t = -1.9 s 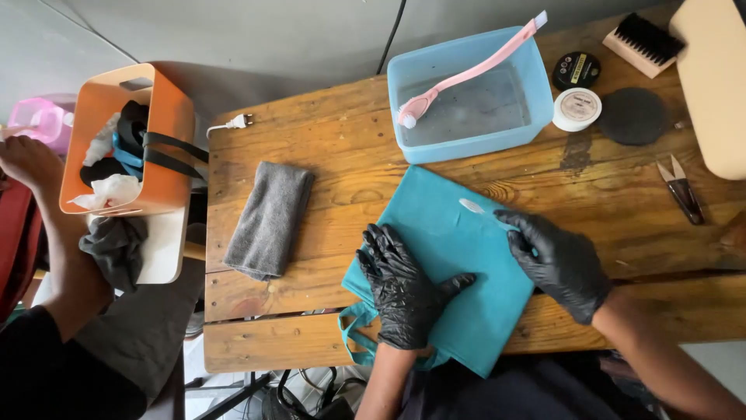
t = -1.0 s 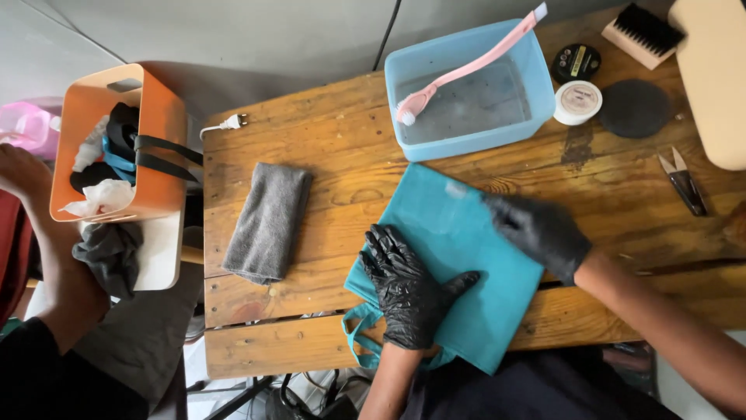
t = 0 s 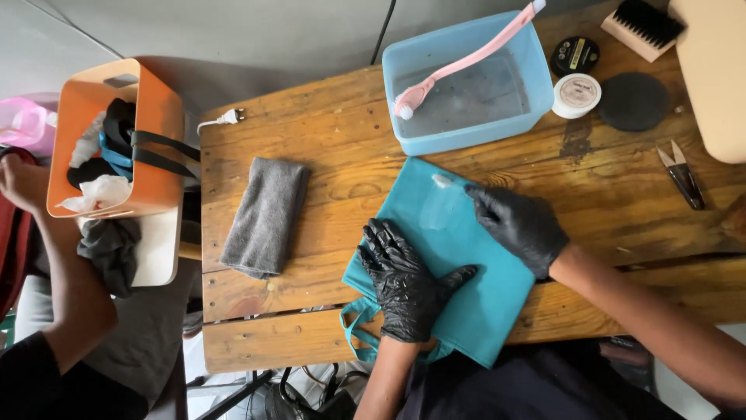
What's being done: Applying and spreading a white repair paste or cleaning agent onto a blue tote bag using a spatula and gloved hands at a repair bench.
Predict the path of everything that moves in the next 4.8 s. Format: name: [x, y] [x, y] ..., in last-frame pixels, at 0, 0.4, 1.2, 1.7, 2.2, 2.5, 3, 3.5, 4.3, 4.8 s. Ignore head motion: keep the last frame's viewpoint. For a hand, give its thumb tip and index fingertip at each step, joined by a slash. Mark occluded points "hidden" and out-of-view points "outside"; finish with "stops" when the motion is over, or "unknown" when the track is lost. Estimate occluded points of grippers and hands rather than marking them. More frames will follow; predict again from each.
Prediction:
small white-headed toothbrush: [469, 190] [465, 235] [477, 236] [478, 235] [463, 230] [484, 212] [481, 230] [475, 221] [493, 223] [489, 234]
right hand: [479, 213]/[475, 200] [476, 252]/[467, 237] [491, 256]/[485, 242] [490, 249]/[482, 238] [475, 243]/[468, 233] [495, 233]/[490, 220] [492, 252]/[484, 236] [485, 240]/[476, 223] [513, 244]/[509, 232] [500, 247]/[492, 238]

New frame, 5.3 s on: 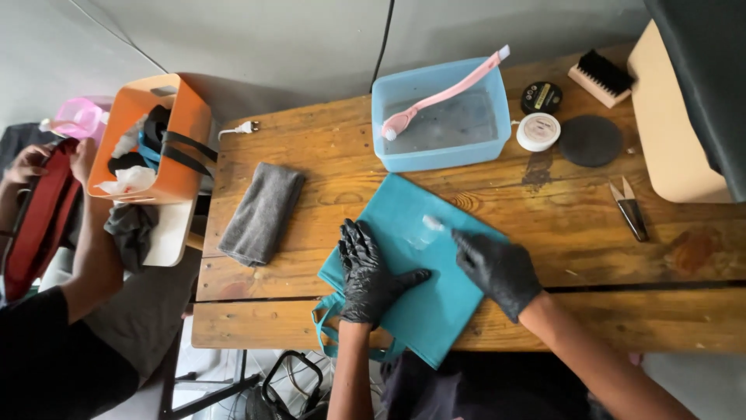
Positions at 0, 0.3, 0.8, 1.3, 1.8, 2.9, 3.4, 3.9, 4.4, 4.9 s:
small white-headed toothbrush: [453, 233] [456, 232] [469, 216] [462, 226] [438, 223] [406, 196] [425, 225] [456, 165] [453, 118] [476, 149]
right hand: [457, 250]/[451, 237] [462, 251]/[456, 237] [476, 236]/[472, 219] [471, 249]/[467, 236] [447, 238]/[445, 231] [410, 215]/[406, 194] [433, 244]/[424, 223] [466, 187]/[459, 172] [450, 123]/[463, 120] [485, 164]/[485, 152]

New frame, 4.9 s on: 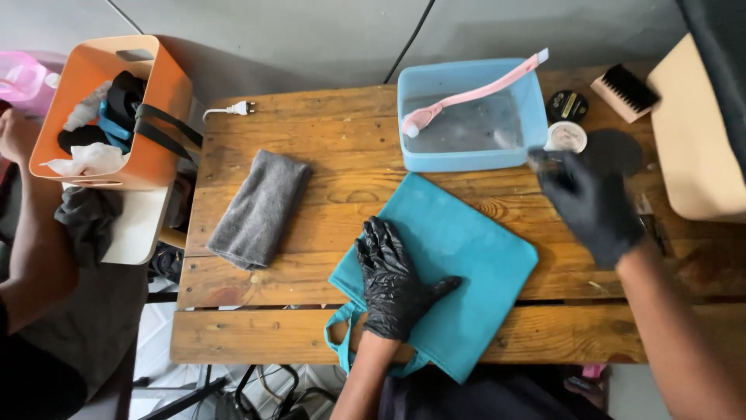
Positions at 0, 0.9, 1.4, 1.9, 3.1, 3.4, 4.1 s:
small white-headed toothbrush: [528, 155] [484, 261] [468, 265] [478, 267] [484, 257] [493, 270] [489, 244]
left hand: [464, 283]/[388, 223] [468, 281]/[390, 220] [465, 282]/[389, 219] [467, 280]/[391, 219] [468, 282]/[391, 222] [464, 278]/[388, 218] [474, 314]/[427, 244]
right hand: [537, 172]/[537, 159] [498, 280]/[490, 261] [482, 281]/[474, 267] [491, 283]/[490, 267] [497, 276]/[492, 257] [508, 289]/[502, 270] [501, 260]/[498, 244]

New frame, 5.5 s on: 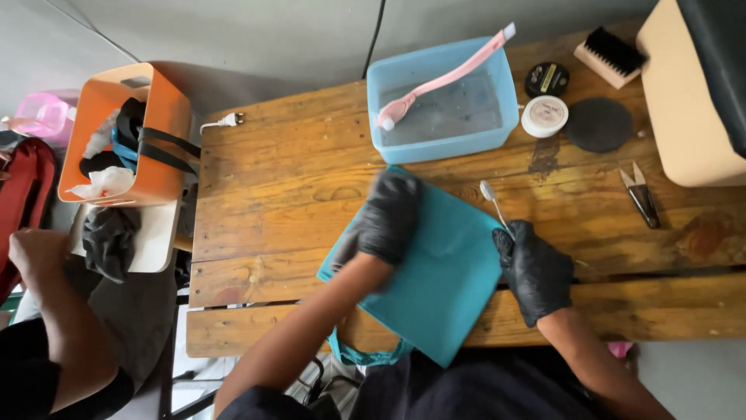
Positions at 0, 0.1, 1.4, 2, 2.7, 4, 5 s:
folded gray towel: [364, 231] [349, 234] [392, 250] [378, 234] [398, 240] [348, 215] [393, 232]
left hand: [407, 197]/[406, 187] [394, 193]/[390, 188] [468, 228]/[466, 214] [394, 196]/[376, 163] [443, 226]/[437, 191] [396, 182]/[382, 169] [424, 208]/[416, 193]

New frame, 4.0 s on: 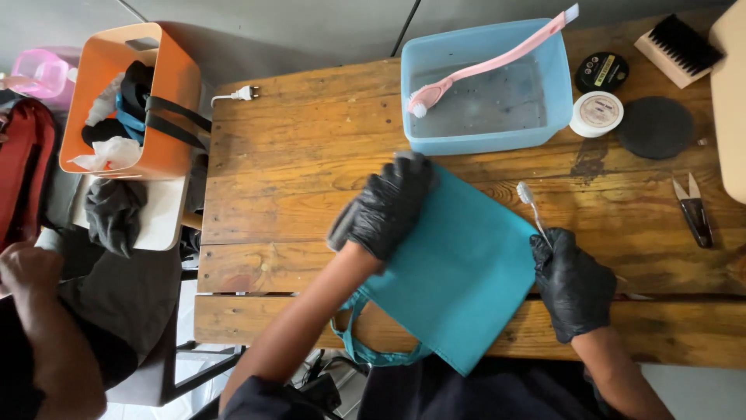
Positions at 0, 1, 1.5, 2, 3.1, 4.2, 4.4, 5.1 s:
teal tote bag: [443, 262] [439, 261] [446, 253] [468, 257] [458, 247] [481, 259] stops
small white-headed toothbrush: [537, 219] [540, 218] [535, 197] [518, 147] [539, 95] [505, 233] [531, 211] [496, 246]
folded gray towel: [373, 208] [420, 226] [275, 187] [277, 193] stops
left hand: [430, 175]/[415, 161] [459, 207]/[448, 188] [326, 174]/[284, 139] [398, 237]/[375, 203] [399, 180]/[405, 172] [414, 208]/[398, 211] stops
right hand: [534, 239]/[556, 235] [534, 240]/[554, 241] [534, 222]/[550, 217] [521, 175]/[529, 151] [546, 94]/[555, 98] [508, 247]/[513, 237] [536, 233]/[538, 221] [510, 258]/[515, 251]

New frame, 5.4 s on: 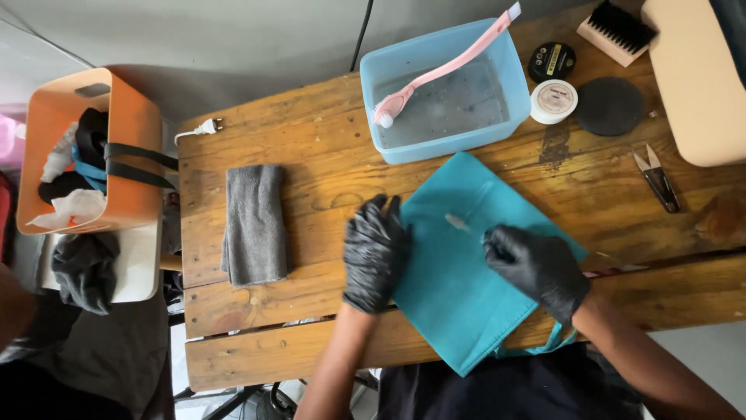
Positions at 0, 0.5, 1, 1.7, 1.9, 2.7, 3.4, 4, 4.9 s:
small white-headed toothbrush: [479, 236] [477, 231] [468, 168] [465, 114] [481, 166] [494, 201] [462, 197] [472, 201] [454, 203]
left hand: [409, 225]/[396, 197] [484, 283]/[408, 217] [473, 279]/[405, 217] [458, 269]/[405, 218] [458, 267]/[404, 215] [466, 271]/[410, 214] stops
right hand: [489, 251]/[493, 242] [483, 247]/[485, 243] [486, 190]/[491, 186] [468, 123]/[471, 106] [490, 182]/[502, 192] [499, 223]/[498, 208] [470, 216]/[467, 207] [479, 222]/[479, 216] [463, 216]/[459, 203]

